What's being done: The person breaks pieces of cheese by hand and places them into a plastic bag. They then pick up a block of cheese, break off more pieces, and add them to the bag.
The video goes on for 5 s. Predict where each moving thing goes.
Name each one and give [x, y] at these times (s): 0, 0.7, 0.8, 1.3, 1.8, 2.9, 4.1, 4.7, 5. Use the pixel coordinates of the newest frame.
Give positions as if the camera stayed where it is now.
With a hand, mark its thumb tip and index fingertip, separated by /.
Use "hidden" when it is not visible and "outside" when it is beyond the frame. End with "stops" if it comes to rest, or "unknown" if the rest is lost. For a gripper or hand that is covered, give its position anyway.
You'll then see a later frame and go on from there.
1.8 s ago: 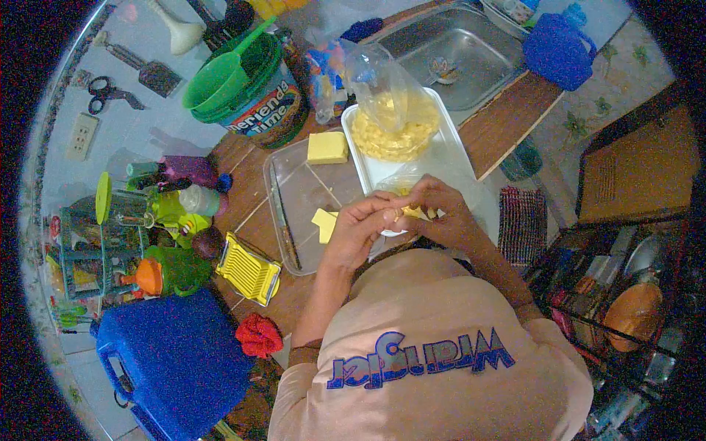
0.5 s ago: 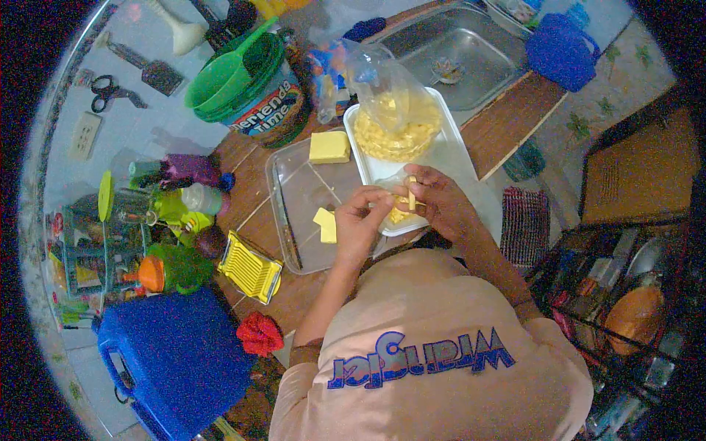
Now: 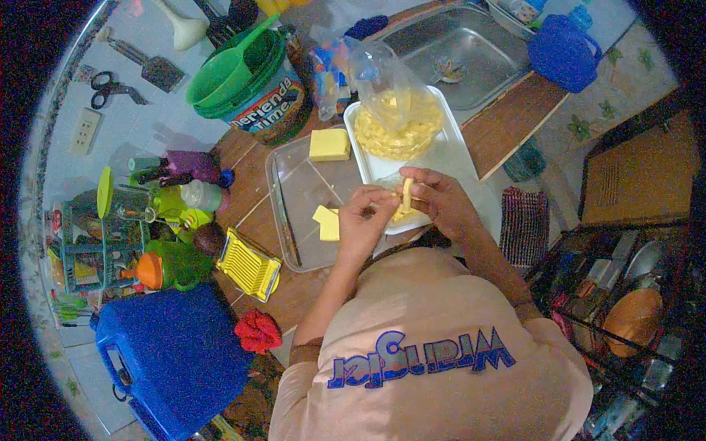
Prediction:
thin yellow cheese strips: [406, 194] [404, 200] [403, 200] [406, 202] [409, 197] [416, 194] [419, 189] [420, 190] [414, 190]
left hand: [394, 202]/[392, 197] [399, 207]/[397, 201] [399, 207]/[397, 202] [396, 207]/[399, 207] [389, 204]/[401, 201] [379, 198]/[388, 200] [376, 196]/[388, 196] [395, 208]/[389, 206] [393, 208]/[390, 200]
right hand: [414, 188]/[403, 177] [408, 199]/[402, 186] [408, 200]/[402, 188] [410, 195]/[404, 186] [403, 204]/[400, 195] [418, 190]/[409, 171] [415, 197]/[413, 177] [426, 177]/[419, 172] [427, 177]/[420, 174]

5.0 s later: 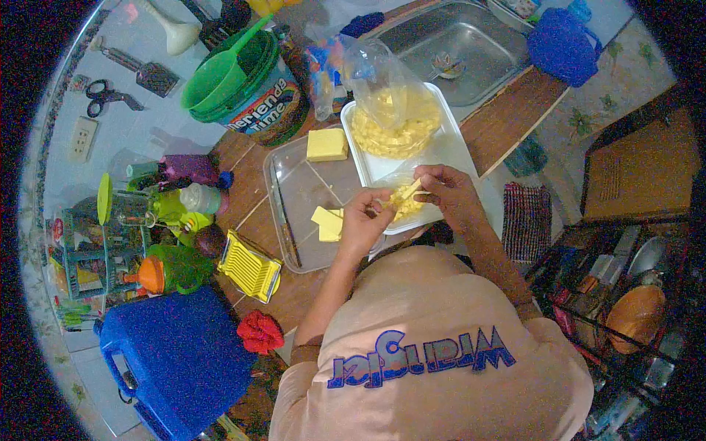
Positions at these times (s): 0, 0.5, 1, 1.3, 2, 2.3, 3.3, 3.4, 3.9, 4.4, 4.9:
left hand: [391, 208]/[388, 200] [394, 202]/[396, 203] [396, 205]/[397, 196] [393, 201]/[394, 192] [393, 199]/[392, 191] [397, 198]/[397, 192] [398, 193]/[399, 190] [398, 193]/[400, 191] [395, 192]/[398, 186] [401, 195]/[403, 199] [395, 193]/[399, 195]
right hand: [425, 177]/[417, 173] [415, 191]/[414, 179] [416, 194]/[415, 183] [415, 193]/[414, 188] [417, 193]/[413, 183] [413, 197]/[411, 185] [413, 193]/[411, 182] [413, 194]/[411, 182] [415, 193]/[411, 177] [413, 194]/[412, 176] [419, 189]/[417, 174]

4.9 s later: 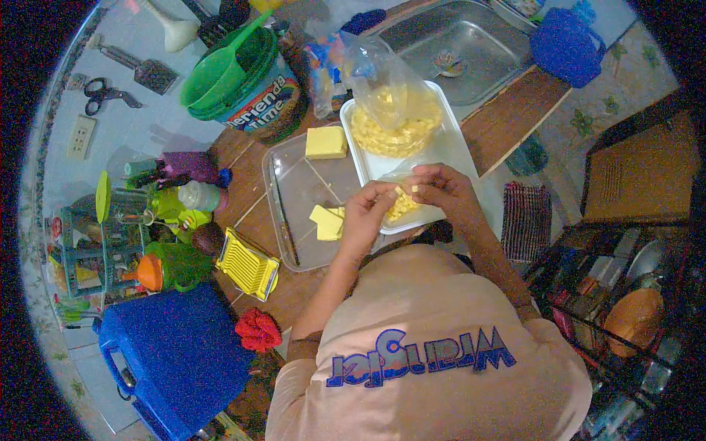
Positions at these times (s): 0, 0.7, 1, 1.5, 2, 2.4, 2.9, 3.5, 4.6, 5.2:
flat yellow cheese slab: [324, 217] [324, 217] [324, 217] [324, 217] [324, 217] [324, 217] [326, 217] [331, 208] [327, 192] [329, 203]
left hand: [394, 194]/[399, 195] [382, 198]/[372, 185] [375, 200]/[368, 192] [369, 195]/[362, 191] [383, 212]/[371, 203] [372, 221]/[360, 198] [303, 236]/[292, 218] [303, 235]/[302, 224] [312, 217]/[309, 195] [306, 206]/[307, 200]
right hand: [419, 190]/[416, 174] [420, 207]/[420, 193] [415, 216]/[416, 207] [420, 234]/[419, 228] [410, 230]/[412, 178] [408, 214]/[408, 189] [330, 236]/[324, 212] [321, 214]/[315, 201] [317, 215]/[310, 172] [313, 202]/[312, 193]

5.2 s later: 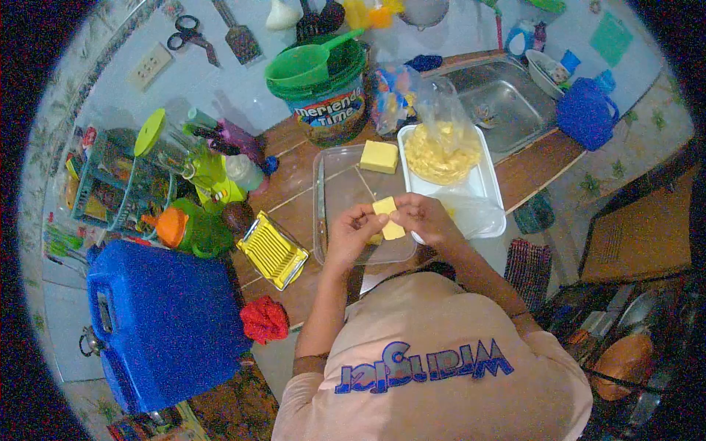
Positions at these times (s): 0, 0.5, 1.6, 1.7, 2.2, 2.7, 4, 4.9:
flat yellow cheese slab: [388, 217] [387, 218] [398, 209] [396, 208] [390, 209] [388, 213] [391, 227] [438, 205]
left hand: [383, 218]/[383, 212] [380, 219]/[382, 212] [373, 228]/[362, 221] [373, 228]/[362, 220] [371, 230]/[359, 217] [390, 235]/[388, 216] [383, 220]/[386, 219] [441, 210]/[440, 203]
right hand: [394, 216]/[389, 207] [395, 215]/[390, 213] [403, 210]/[399, 196] [403, 210]/[400, 196] [397, 228]/[394, 195] [395, 236]/[392, 196] [399, 226]/[392, 209] [455, 204]/[450, 203]

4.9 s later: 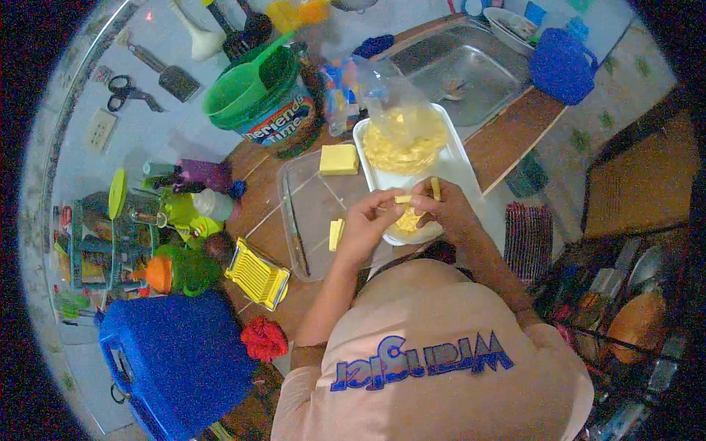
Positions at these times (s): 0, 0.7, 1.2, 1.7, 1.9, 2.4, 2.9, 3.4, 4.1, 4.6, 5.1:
flat yellow cheese slab: [408, 200] [432, 187] [433, 186] [435, 187] [440, 184] [462, 186] [471, 180] [473, 179] [479, 178] stops
left hand: [402, 208]/[402, 200] [419, 194]/[422, 191] [417, 197]/[418, 187] [426, 188]/[428, 184] [424, 189]/[426, 185] [425, 189]/[426, 187] [438, 192]/[440, 187] [441, 193]/[443, 189] [444, 190]/[443, 186] [442, 191]/[444, 185] [449, 190]/[448, 187]
right hand: [416, 198]/[415, 197] [437, 186]/[432, 184] [440, 186]/[434, 184] [441, 189]/[435, 187] [446, 184]/[442, 182] [446, 195]/[442, 194] [449, 191]/[447, 187] [451, 192]/[449, 188] [459, 184]/[456, 181] [461, 185]/[458, 183] [460, 193]/[460, 182]

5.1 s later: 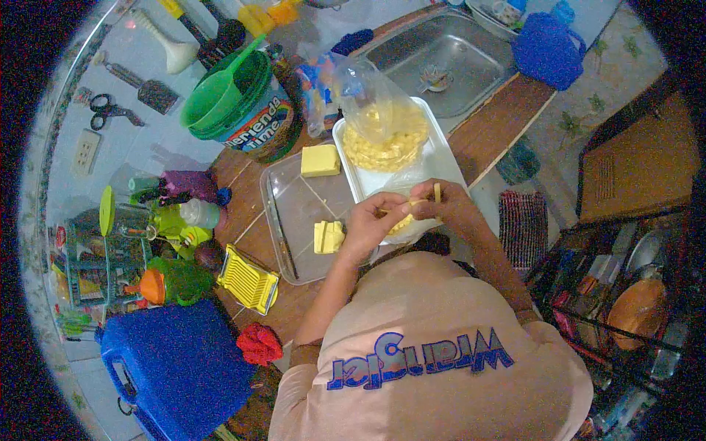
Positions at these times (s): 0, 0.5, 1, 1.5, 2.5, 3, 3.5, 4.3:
flat yellow cheese slab: [437, 194] [443, 193] [441, 195] [448, 196] [445, 197] [441, 198] [419, 200] [413, 211]
right hand: [415, 210]/[415, 198] [424, 202]/[420, 197] [420, 205]/[418, 201] [428, 198]/[425, 194] [428, 202]/[423, 199] [424, 200]/[421, 200] [422, 202]/[416, 182] [419, 211]/[410, 189]

